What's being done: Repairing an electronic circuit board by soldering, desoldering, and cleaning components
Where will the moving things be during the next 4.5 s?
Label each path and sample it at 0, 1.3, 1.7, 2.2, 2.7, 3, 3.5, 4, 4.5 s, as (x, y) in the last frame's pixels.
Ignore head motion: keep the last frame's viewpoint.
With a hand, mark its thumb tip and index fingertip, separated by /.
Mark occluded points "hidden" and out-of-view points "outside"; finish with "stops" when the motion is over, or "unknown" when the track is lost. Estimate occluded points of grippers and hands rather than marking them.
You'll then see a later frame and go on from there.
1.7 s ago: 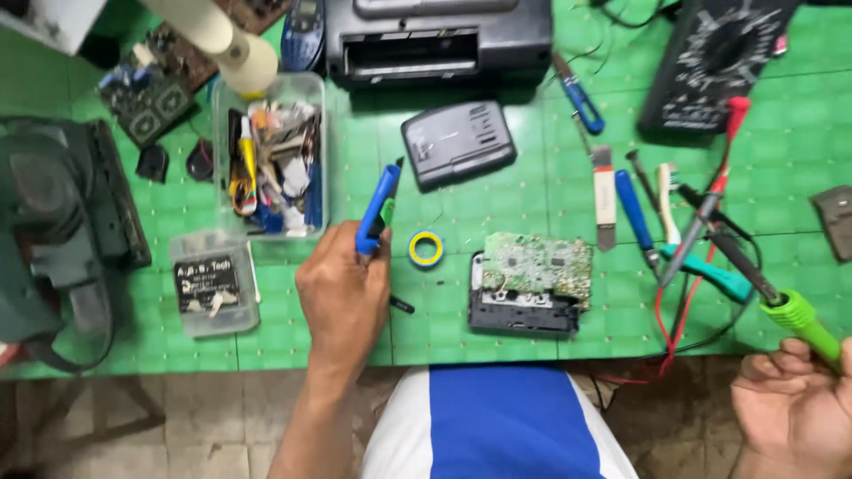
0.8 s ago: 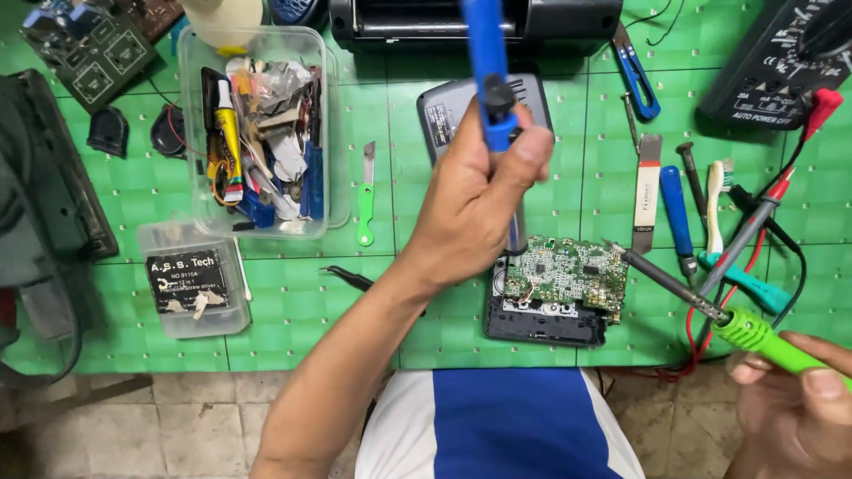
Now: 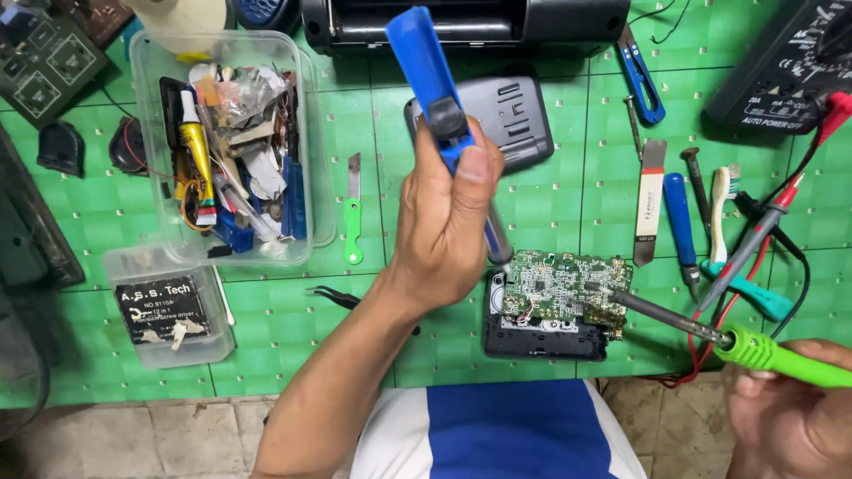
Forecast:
blue and silver desoldering pump: (454, 144) (478, 122) (481, 124) (484, 126) (491, 130) (497, 133) (502, 137) (500, 135) (507, 141)
green-handled soldering iron: (750, 350) (679, 328) (678, 327) (675, 326) stops
left hand: (474, 154)/(486, 143) (498, 127)/(505, 124) (502, 132)/(508, 128) (506, 135)/(511, 128) (512, 141)/(518, 135) (519, 147)/(524, 138) (524, 150)/(528, 140) (524, 146)/(526, 137) (532, 154)/(531, 141)
right hand: outside/(805, 354) (728, 365)/(728, 335) (728, 359)/(731, 330) (726, 356)/(727, 329) stops

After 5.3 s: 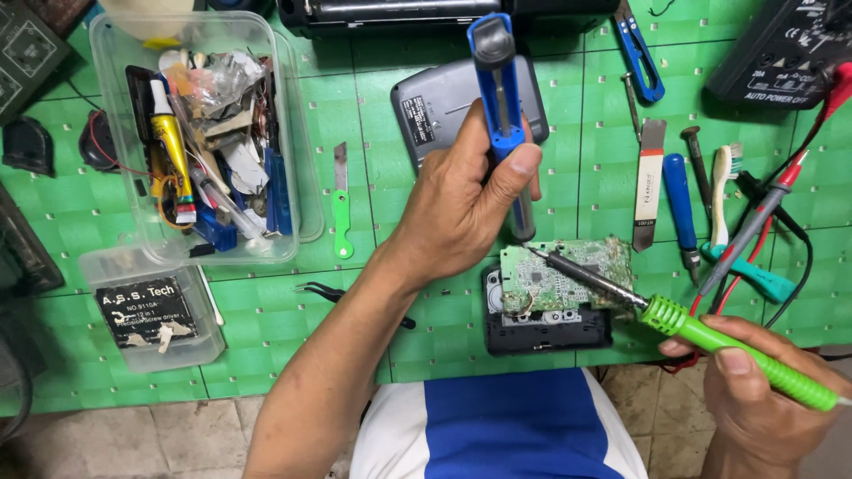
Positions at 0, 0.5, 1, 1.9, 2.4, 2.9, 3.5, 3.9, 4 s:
blue and silver desoldering pump: (506, 136) (331, 124) (267, 144) (402, 119) (431, 124) (445, 128) (458, 133) (473, 135) (483, 135)
green-handled soldering iron: (667, 317) (734, 328) (799, 314) (750, 316) (698, 313) stops
left hand: (531, 153)/(531, 135) (241, 145)/(381, 148) (254, 158)/(344, 181) (416, 131)/(437, 83) (446, 136)/(465, 99) (460, 140)/(477, 104) (471, 144)/(492, 112) (489, 153)/(507, 119) (498, 155)/(515, 120)
right hand: (726, 349)/(718, 321) (802, 373)/(780, 334) outside/(850, 321) (834, 355)/(809, 326) (768, 345)/(752, 319) stops

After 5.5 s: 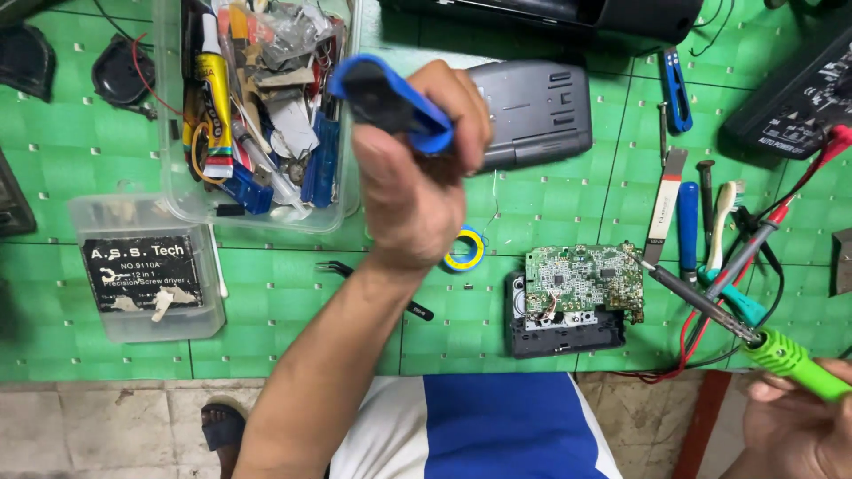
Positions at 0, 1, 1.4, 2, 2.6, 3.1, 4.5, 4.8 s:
blue and silver desoldering pump: (406, 117) (509, 111) (513, 110) (517, 112) (521, 114) (540, 122) (595, 147) (594, 145)
green-handled soldering iron: (777, 353) (699, 324) (696, 321) (693, 320) (693, 323) (690, 321) stops
left hand: (374, 143)/(468, 159) (526, 129)/(541, 100) (522, 129)/(544, 96) (526, 129)/(545, 97) (527, 132)/(550, 104) (551, 144)/(569, 116) (604, 173)/(610, 160) (606, 171)/(605, 162)
right hand: outside/(825, 364) (766, 357)/(747, 333) (765, 353)/(749, 333) (761, 350)/(745, 329) (762, 355)/(745, 333) (760, 353)/(747, 332) (752, 352)/(738, 331) (749, 351)/(738, 329)

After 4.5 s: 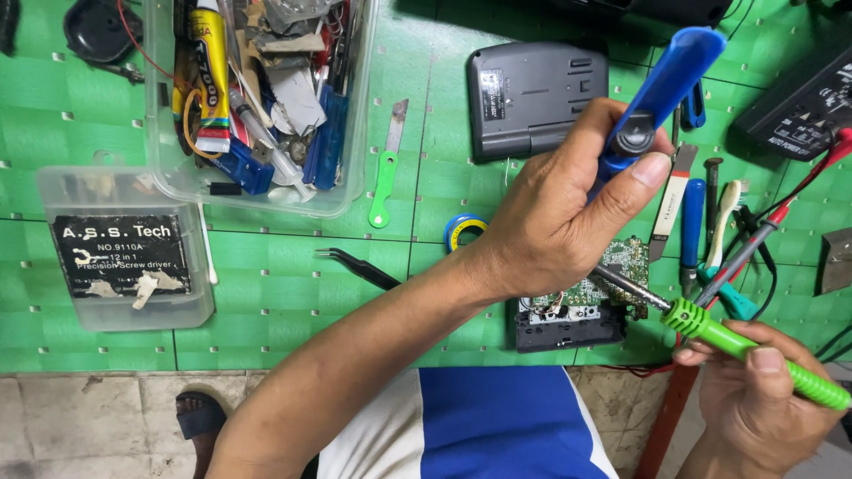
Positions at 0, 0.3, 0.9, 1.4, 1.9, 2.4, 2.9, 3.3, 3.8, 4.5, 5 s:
blue and silver desoldering pump: (631, 138) (629, 136) (580, 116) (575, 118) (435, 160) (446, 213) stops
green-handled soldering iron: (687, 318) (686, 318) (718, 328) (741, 333) (775, 330) (743, 319) (742, 324) (737, 351) (695, 359) (692, 359) (700, 363)
left hand: (653, 165)/(652, 153) (654, 163)/(646, 154) (614, 130)/(620, 115) (629, 128)/(611, 99) (459, 196)/(433, 148) (560, 303)/(524, 263) (548, 283)/(530, 269) (567, 287)/(556, 281) (561, 290)/(553, 286) (562, 292)/(553, 290) (562, 294)/(552, 293)
right hand: (753, 350)/(738, 328) (750, 349)/(738, 327) (789, 367)/(761, 343) (815, 377)/(787, 345) (839, 369)/(811, 339) (807, 352)/(778, 327) (811, 360)/(775, 327) (797, 392)/(781, 362) (752, 402)/(742, 373) (743, 403)/(736, 374) (759, 400)/(741, 370)

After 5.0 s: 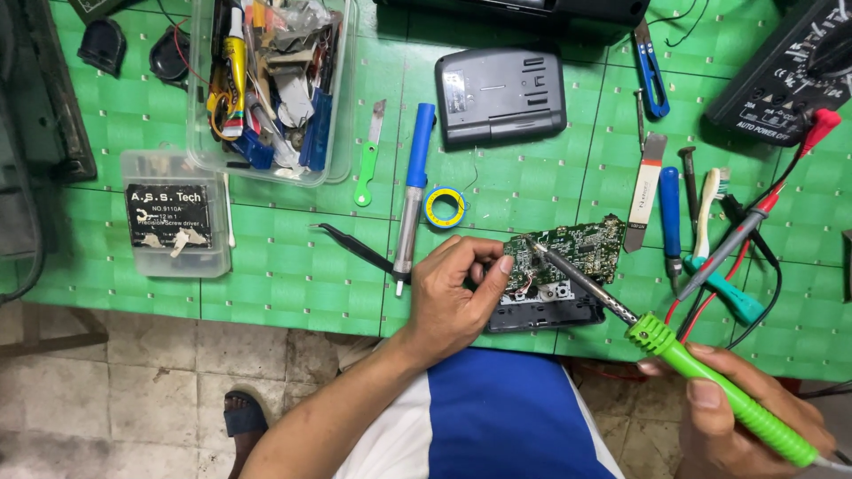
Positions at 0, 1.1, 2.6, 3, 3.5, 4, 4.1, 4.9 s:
green-handled soldering iron: (652, 335) (652, 334) (651, 333) (649, 339) (660, 335) (679, 331) (669, 330) (640, 322)
right hand: (703, 367)/(698, 345) (696, 369)/(693, 344) (698, 367)/(699, 344) (698, 381)/(696, 355) (724, 372)/(718, 347) (738, 386)/(737, 344) (734, 369)/(728, 342) (695, 352)/(700, 333)

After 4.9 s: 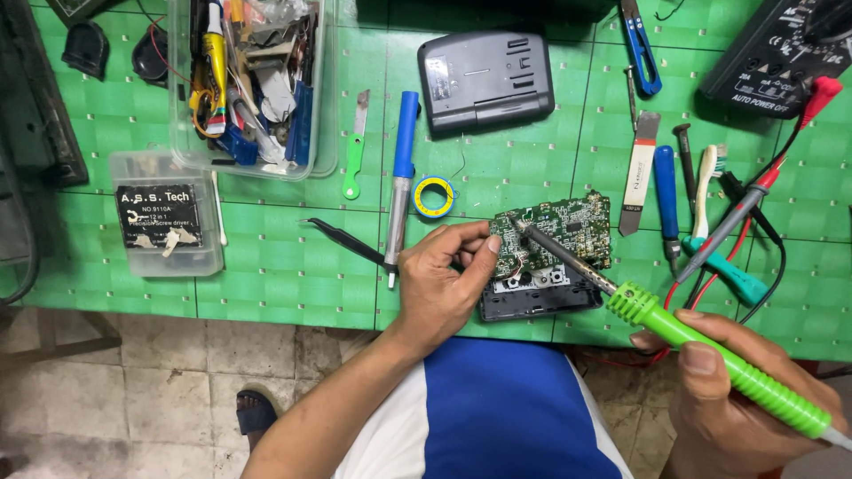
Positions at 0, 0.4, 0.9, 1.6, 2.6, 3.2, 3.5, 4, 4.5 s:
green-handled soldering iron: (634, 305) (634, 304) (633, 303) (632, 301) (652, 307) (647, 313) (634, 305) stops
right hand: (691, 333)/(696, 313) (696, 335)/(703, 313) (691, 332)/(699, 310) (694, 334)/(700, 308) (715, 349)/(709, 309) (704, 395)/(698, 331) (700, 335)/(696, 311) (691, 329)/(690, 309) (692, 333)/(691, 311)

